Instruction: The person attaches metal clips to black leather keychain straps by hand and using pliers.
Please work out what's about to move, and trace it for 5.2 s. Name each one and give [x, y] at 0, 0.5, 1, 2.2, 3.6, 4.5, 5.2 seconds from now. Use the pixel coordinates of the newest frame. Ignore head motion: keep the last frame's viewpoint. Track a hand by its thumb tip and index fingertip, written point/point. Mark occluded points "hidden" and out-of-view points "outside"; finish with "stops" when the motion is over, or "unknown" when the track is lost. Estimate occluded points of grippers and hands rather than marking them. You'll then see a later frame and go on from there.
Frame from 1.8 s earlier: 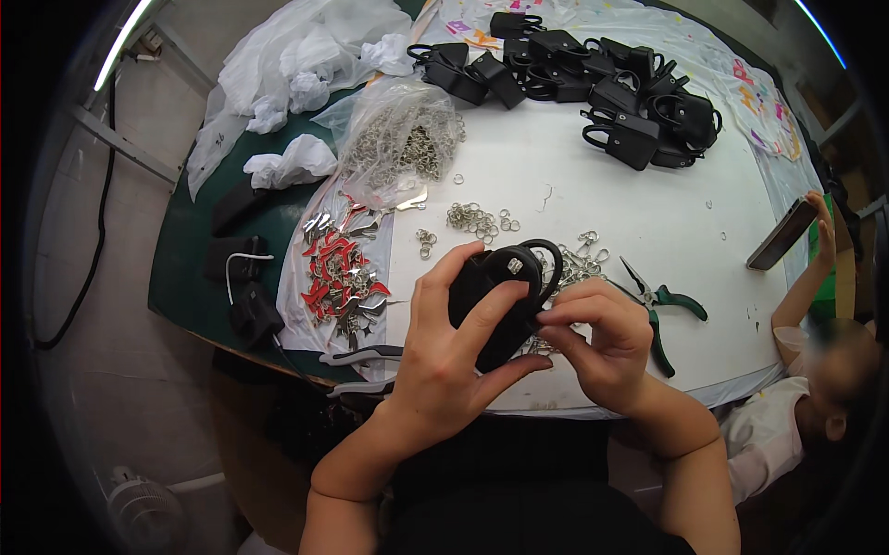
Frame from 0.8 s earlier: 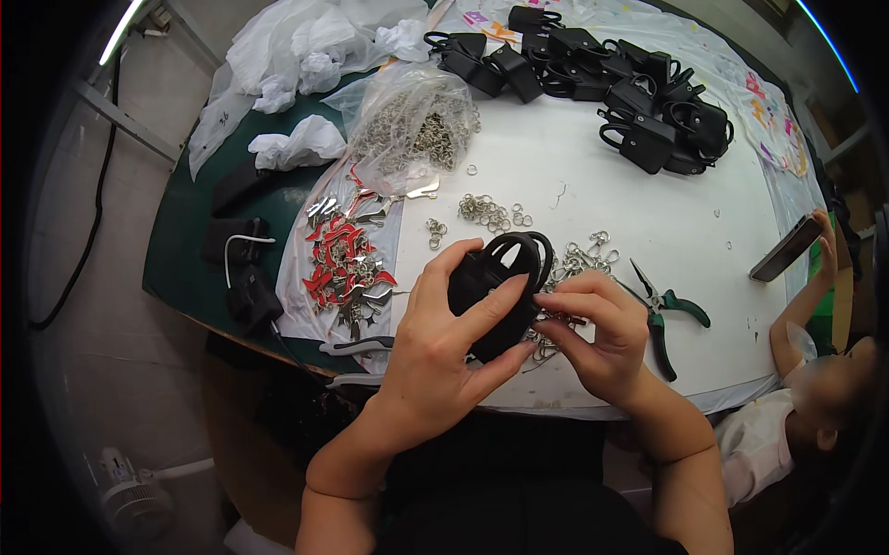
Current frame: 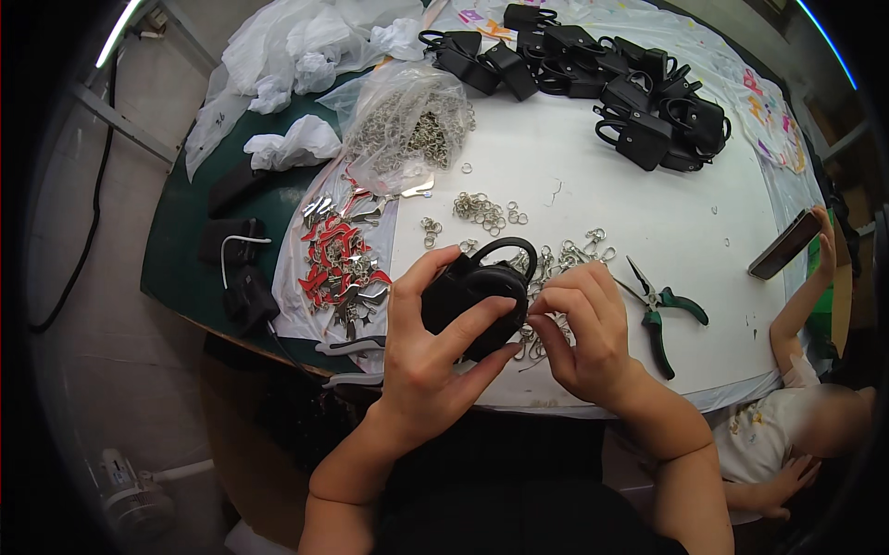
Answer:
black mini leather handbag keychain: [479, 298] [505, 302] [492, 355] [475, 352] [470, 379] [490, 356] [458, 372]
grey and black pliers: [358, 362] [407, 357] [345, 372] [380, 356] [368, 380] [384, 375] [384, 375]
green needle-nose pliers: [657, 308] [657, 308] [657, 308] [675, 311] [592, 393] [649, 322] [671, 292]
silver metal swivel clip: hidden hidden hidden [517, 365] [546, 391] [543, 347] hidden
left hand: [504, 347]/[507, 302] [415, 382]/[390, 365] [359, 398]/[333, 373] [345, 373]/[346, 330] [336, 394]/[338, 335] [492, 376]/[483, 322] [380, 287]/[373, 230]
right hand: [528, 314]/[538, 304] [534, 325]/[542, 320] [519, 363]/[530, 355] [665, 342]/[690, 297] [582, 429]/[600, 356] [636, 355]/[662, 306] [537, 226]/[541, 219]

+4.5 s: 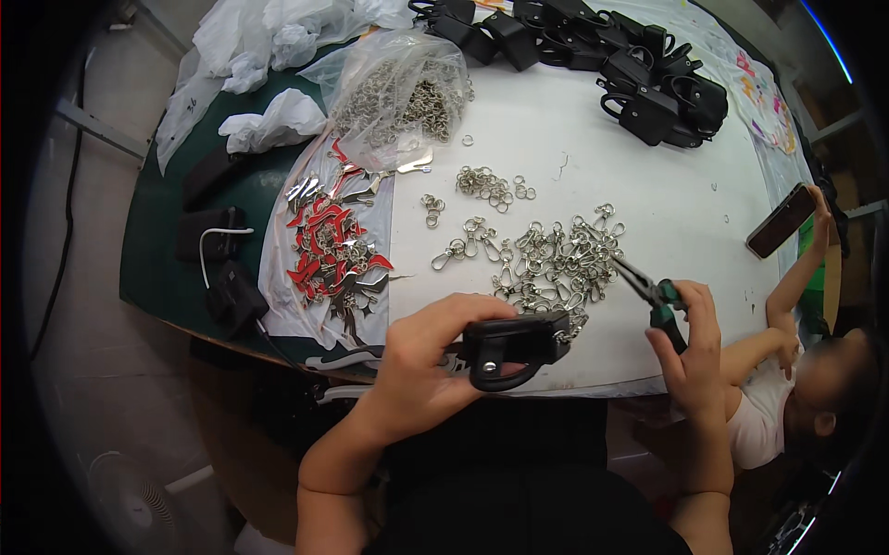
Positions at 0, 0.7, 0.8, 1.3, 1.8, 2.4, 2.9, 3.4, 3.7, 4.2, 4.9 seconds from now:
black mini leather handbag keychain: [514, 344] [482, 363] [482, 363] [482, 363] [482, 363] [482, 363] [482, 363] [487, 360] [465, 335] [484, 346] [509, 361]
green needle-nose pliers: [661, 300] [681, 270] stops
small metal jump ring: hidden [532, 198] [538, 202] [539, 217] [500, 274] [505, 262] [508, 284] [504, 316] [508, 335] [518, 345] [529, 339]
high-heel shoe charm: hidden hidden [356, 196] [377, 179] [466, 215] [450, 246] hidden hidden hidden hidden hidden
left hand: [515, 364]/[504, 307] [385, 274]/[372, 211] [354, 215]/[347, 186] [386, 195]/[383, 190] [460, 204]/[471, 201] [431, 252]/[428, 213] [502, 311]/[496, 286] [491, 408]/[466, 417] [456, 384]/[440, 372] [492, 377]/[497, 361] [516, 346]/[507, 305]
right hand: [648, 333]/[673, 284] [545, 201]/[549, 195] [547, 206]/[550, 200] [548, 214]/[542, 210] [507, 280]/[503, 255] [515, 263]/[508, 253] [513, 297]/[515, 288] [510, 315]/[506, 303] [512, 337]/[513, 327] [523, 351]/[524, 339] [532, 339]/[536, 325]

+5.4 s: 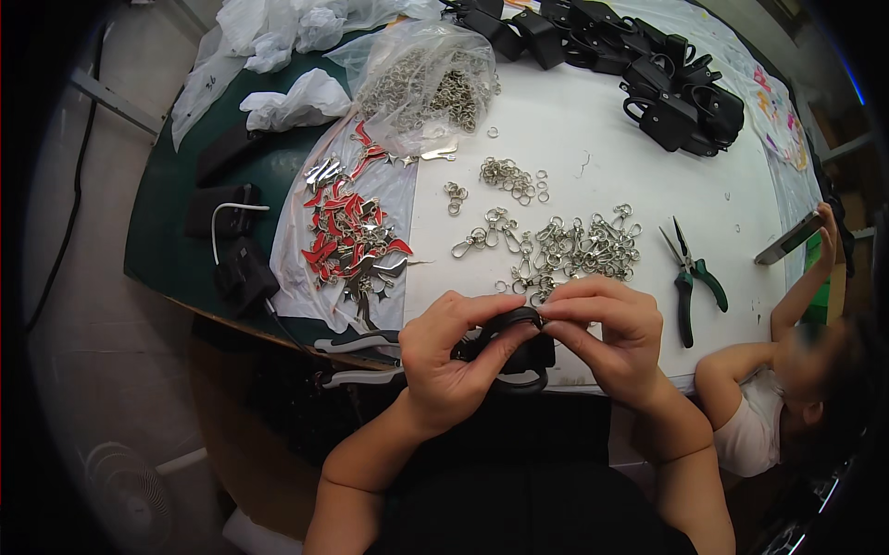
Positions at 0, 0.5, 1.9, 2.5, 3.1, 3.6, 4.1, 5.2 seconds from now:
black mini leather handbag keychain: [520, 347] [522, 352] [505, 315] [507, 306] [526, 319] [547, 321] [549, 335] [549, 339]
grey and black pliers: [369, 359] [369, 359] [369, 359] [369, 359] [419, 352] [384, 335] [453, 378] [456, 380]
small metal jump ring: [540, 322] [536, 322] [545, 337] [547, 333] [566, 352] [598, 373] [576, 389] [571, 390]
left hand: [523, 331]/[518, 297] [521, 331]/[519, 308] [523, 349]/[514, 351] [531, 349]/[522, 349] [421, 382]/[399, 354] [372, 351]/[348, 352] [428, 414]/[389, 382] [422, 423]/[381, 382]
right hand: [543, 334]/[541, 312] [536, 331]/[534, 310] [552, 334]/[566, 329] [546, 343]/[560, 334] [567, 353]/[579, 346] [590, 375]/[610, 361] [576, 388]/[591, 376] [579, 389]/[586, 381]

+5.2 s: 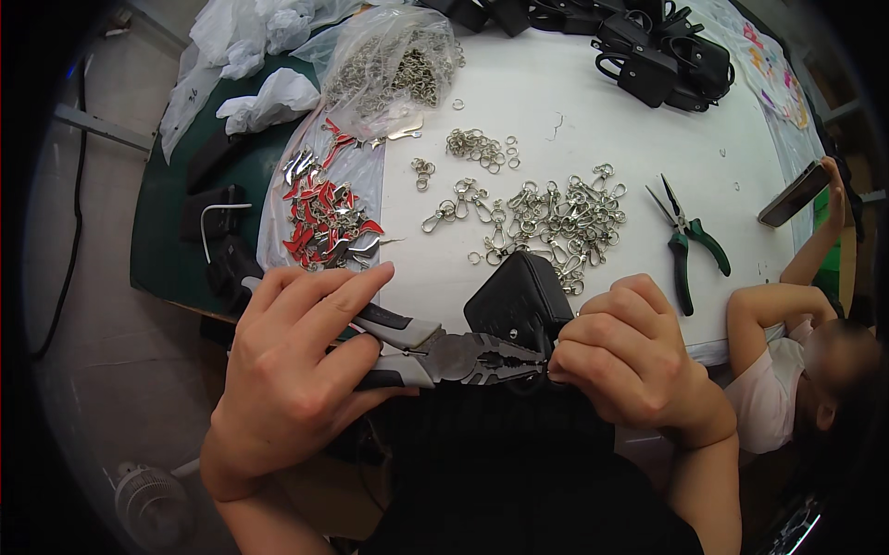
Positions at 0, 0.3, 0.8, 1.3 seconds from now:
black mini leather handbag keychain: [520, 308] [522, 304] [523, 300] [499, 289]
grey and black pliers: [420, 354] [420, 352] [420, 340] [388, 328]
green needle-nose pliers: [686, 236] [686, 236] [686, 236] [701, 250]
small metal jump ring: [547, 364] [544, 361] [539, 346] [513, 333]
high-heel shoe charm: hidden hidden [575, 318] [543, 316]
left hand: [393, 400]/[344, 358] [381, 394]/[349, 356] [378, 370]/[367, 328] [363, 357]/[344, 297]
right hand: [558, 363]/[562, 353] [560, 358]/[563, 352] [595, 323]/[620, 258] [699, 280]/[712, 241]

